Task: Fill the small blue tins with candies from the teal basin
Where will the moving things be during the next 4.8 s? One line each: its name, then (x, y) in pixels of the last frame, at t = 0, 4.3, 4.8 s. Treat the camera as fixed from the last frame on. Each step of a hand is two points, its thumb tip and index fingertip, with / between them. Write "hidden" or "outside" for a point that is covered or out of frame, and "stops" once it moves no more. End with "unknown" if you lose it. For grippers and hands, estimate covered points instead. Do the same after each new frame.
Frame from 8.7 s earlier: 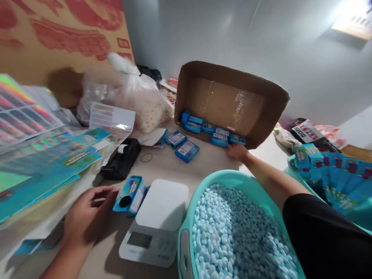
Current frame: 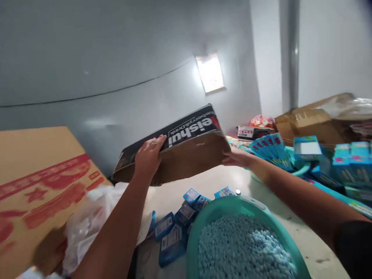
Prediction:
black printed cardboard tray: (173, 149) (196, 172) (196, 172)

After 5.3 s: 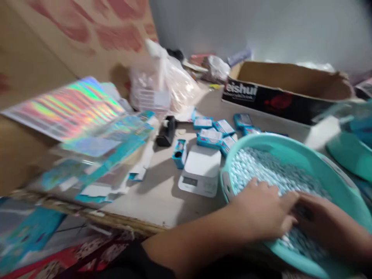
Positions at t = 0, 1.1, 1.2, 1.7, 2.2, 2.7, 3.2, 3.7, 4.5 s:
small blue tin with round opening: (180, 153) (185, 152) (184, 152) (244, 143) (262, 152) (274, 158) (273, 157) (275, 155) (284, 164)
left hand: (301, 220)/(296, 196) (190, 163)/(186, 142) (191, 162)/(186, 142) (258, 163)/(229, 128) unknown
right hand: (283, 207)/(279, 203) (248, 184)/(242, 161) (248, 187)/(243, 165) (251, 200)/(251, 177) (257, 182)/(259, 159) (263, 188)/(260, 170) unknown

